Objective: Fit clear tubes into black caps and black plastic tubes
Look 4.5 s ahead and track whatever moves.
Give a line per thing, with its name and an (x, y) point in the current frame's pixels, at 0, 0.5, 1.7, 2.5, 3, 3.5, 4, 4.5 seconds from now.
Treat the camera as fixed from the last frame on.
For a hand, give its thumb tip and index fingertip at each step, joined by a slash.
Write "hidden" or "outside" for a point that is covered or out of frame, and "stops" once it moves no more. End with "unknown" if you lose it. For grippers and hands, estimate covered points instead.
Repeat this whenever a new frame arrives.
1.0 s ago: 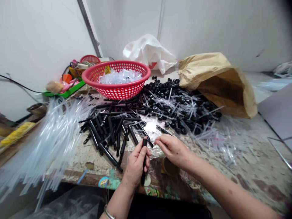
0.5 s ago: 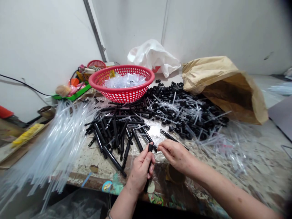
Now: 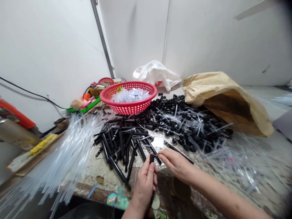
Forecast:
black plastic tube: hidden hidden (164, 156) (155, 173) (155, 174) (154, 174) (154, 174) (151, 170)
short clear tube: hidden hidden (172, 161) (190, 170) (178, 165) (164, 154) (162, 155) (157, 151)
left hand: (153, 162)/(151, 153) (114, 139)/(110, 133) (165, 149)/(162, 141) (160, 162)/(156, 152) (161, 164)/(157, 152) (158, 163)/(155, 154) (157, 163)/(159, 157) (153, 160)/(152, 151)
right hand: (160, 154)/(159, 158) (153, 131)/(151, 130) (179, 167)/(184, 179) (197, 170)/(195, 171) (184, 167)/(182, 169) (169, 155)/(168, 157) (166, 156)/(167, 163) (160, 147)/(159, 154)

